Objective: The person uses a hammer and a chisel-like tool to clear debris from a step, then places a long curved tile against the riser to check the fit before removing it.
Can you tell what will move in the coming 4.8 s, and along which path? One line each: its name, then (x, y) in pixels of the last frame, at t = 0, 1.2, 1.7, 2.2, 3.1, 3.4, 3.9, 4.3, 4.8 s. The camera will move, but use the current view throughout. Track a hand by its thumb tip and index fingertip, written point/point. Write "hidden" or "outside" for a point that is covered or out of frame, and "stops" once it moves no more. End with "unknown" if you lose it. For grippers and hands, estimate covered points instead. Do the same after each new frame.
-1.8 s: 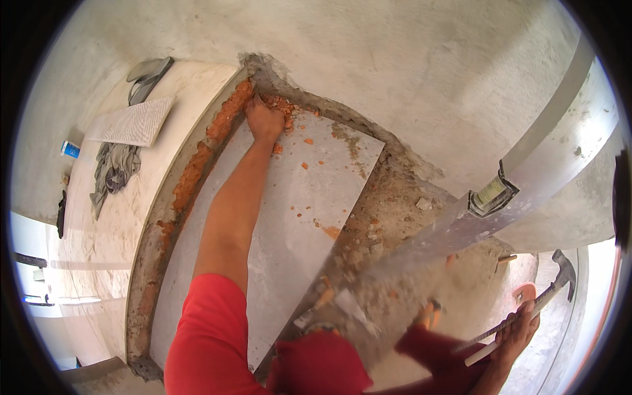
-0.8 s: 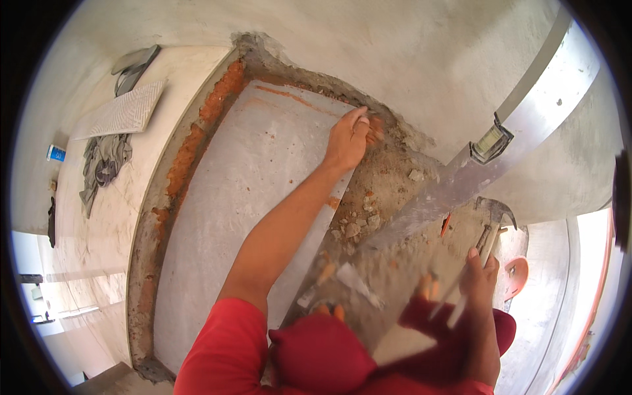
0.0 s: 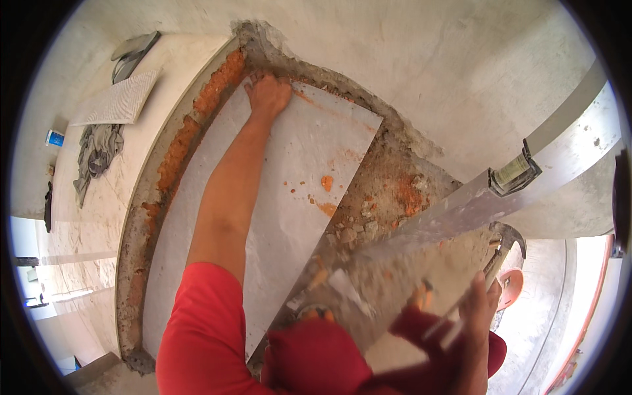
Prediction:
claw hammer with pale handle: (487, 276) (321, 281) (136, 325) (131, 341) (186, 358) (157, 364) (287, 314) (163, 383) (163, 383)
left hand: (283, 80)/(265, 72) (340, 101)/(333, 86) (335, 229)/(349, 216) (324, 267)/(330, 237) (181, 352)/(171, 342) (187, 365)/(175, 365) (212, 369)/(189, 362) (279, 306)/(286, 284) (109, 201)/(100, 194)
right hand: (482, 272)/(475, 281) (407, 237)/(409, 231) (392, 216)/(394, 208) (385, 210)/(389, 198) (387, 202)/(392, 184) (387, 203)/(392, 183) (387, 213)/(395, 205) (422, 224)/(424, 214) (167, 161)/(168, 134)

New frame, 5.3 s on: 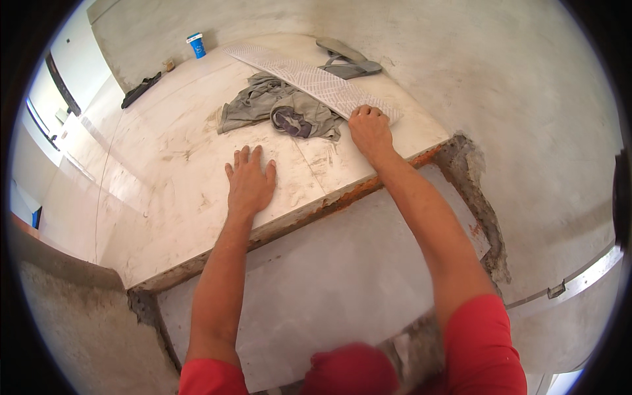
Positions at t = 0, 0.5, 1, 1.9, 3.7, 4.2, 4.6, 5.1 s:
long narrow grey tile with ribbed back: (311, 83) (311, 82) (340, 120) (344, 161) (266, 283) (290, 262) (318, 263) (292, 271)
left hand: (271, 163)/(257, 147) (271, 161)/(257, 147) (275, 120)/(305, 120) (242, 73)/(283, 81) (146, 343)/(152, 297) (201, 322)/(199, 281) (218, 326)/(221, 289) (228, 310)/(233, 284)
right hand: (363, 121)/(367, 112) (371, 131)/(372, 116) (422, 220)/(424, 193) (478, 334)/(485, 316) (340, 235)/(351, 211) (347, 230)/(358, 214) (350, 245)/(360, 240) (349, 236)/(352, 232)

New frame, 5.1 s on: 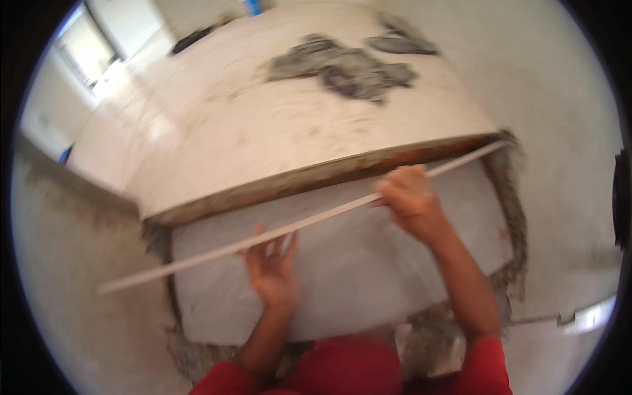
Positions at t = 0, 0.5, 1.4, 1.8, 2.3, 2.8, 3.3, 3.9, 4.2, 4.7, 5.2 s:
long narrow grey tile with ribbed back: (311, 221) (291, 206) (301, 190) (299, 190) (312, 184) (330, 178) (354, 168) (352, 170) (356, 168) (364, 164) (378, 159)
left hand: (236, 253)/(248, 229) (246, 222)/(266, 218) (244, 206)/(262, 212) (244, 203)/(259, 208) (290, 195)/(261, 170) (292, 188)/(264, 160) (291, 185)/(264, 160) (285, 181)/(261, 160) (285, 178)/(262, 158) stops
right hand: (378, 200)/(381, 194) (367, 183)/(369, 176) (348, 174)/(350, 167) (345, 174)/(347, 168) (339, 176)/(340, 166) (338, 175)/(339, 166) (390, 175)/(435, 164) (393, 159)/(439, 156) (395, 157)/(440, 154) (423, 148)/(458, 151) (457, 137)/(477, 142)

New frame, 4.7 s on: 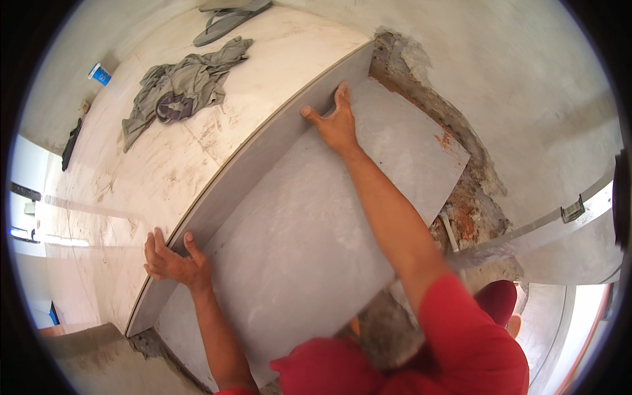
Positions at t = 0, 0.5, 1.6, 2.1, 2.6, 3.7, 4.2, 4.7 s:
long narrow grey tile with ribbed back: (244, 168) (252, 155) (270, 142) (264, 139) (279, 130) (282, 130) (235, 177) (212, 215)
left hand: (185, 232)/(156, 229) (180, 234)/(155, 231) (295, 92)/(267, 65) (294, 88)/(268, 61) (294, 92)/(273, 60) (283, 105)/(282, 60) (185, 245)/(150, 208) (158, 292)/(128, 276)
right hand: (299, 108)/(345, 85) (331, 72)/(362, 63) (338, 58)/(371, 54) (327, 63)/(368, 55) (333, 65)/(370, 56) (321, 79)/(364, 58) (336, 77)/(367, 59) (349, 74)/(379, 53)

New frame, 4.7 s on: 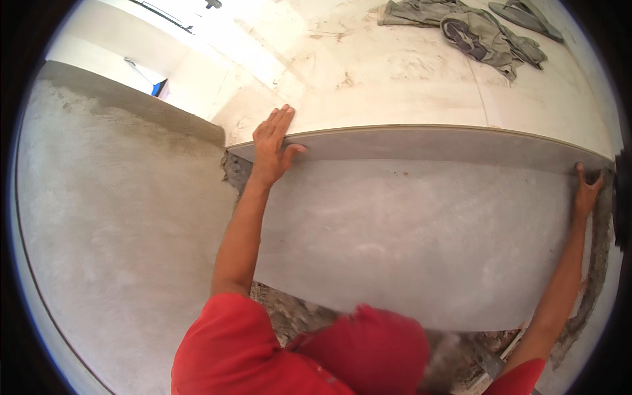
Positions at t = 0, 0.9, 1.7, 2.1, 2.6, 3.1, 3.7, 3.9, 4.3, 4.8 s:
long narrow grey tile with ribbed back: (420, 144) (431, 144) (431, 142) (424, 146) (408, 146) (412, 147) (420, 150) (420, 148) (405, 166) (413, 198)
left hand: (305, 147)/(292, 111) (321, 159)/(291, 122) (253, 141)/(260, 152) (253, 144)/(256, 148) (242, 155)/(247, 157) (233, 155)/(243, 156) (233, 156)/(244, 146) (231, 159)/(240, 147) (232, 178)/(241, 162) unknown
right hand: (577, 161)/(601, 170) (570, 162)/(600, 170) (593, 161)/(600, 173) (599, 161)/(598, 172) (600, 164)/(598, 169) (594, 165)/(600, 173) (593, 167)/(602, 175) (599, 173)/(603, 175) (610, 195)/(601, 179) (611, 200)/(600, 183)

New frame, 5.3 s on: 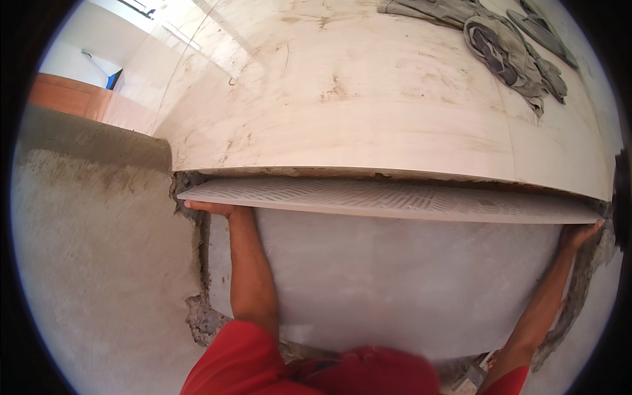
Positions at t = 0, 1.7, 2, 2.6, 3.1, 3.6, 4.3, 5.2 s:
long narrow grey tile with ribbed back: (390, 199) (409, 176) (461, 175) (467, 175) (461, 177) (471, 186) (470, 208) (473, 201)
left hand: (186, 202)/(194, 178) (203, 160)/(196, 163) (185, 166)/(190, 175) (174, 175)/(190, 178) (172, 180)/(178, 170) (176, 172)/(181, 171) (172, 201)/(179, 177) (176, 189)/(184, 167)
right hand: (597, 221)/(589, 200) (589, 210)/(591, 207) (580, 189)/(586, 198) (581, 191)/(587, 197) (593, 206)/(588, 198) (593, 205)/(586, 197) (595, 230)/(585, 204) (598, 224)/(590, 198)

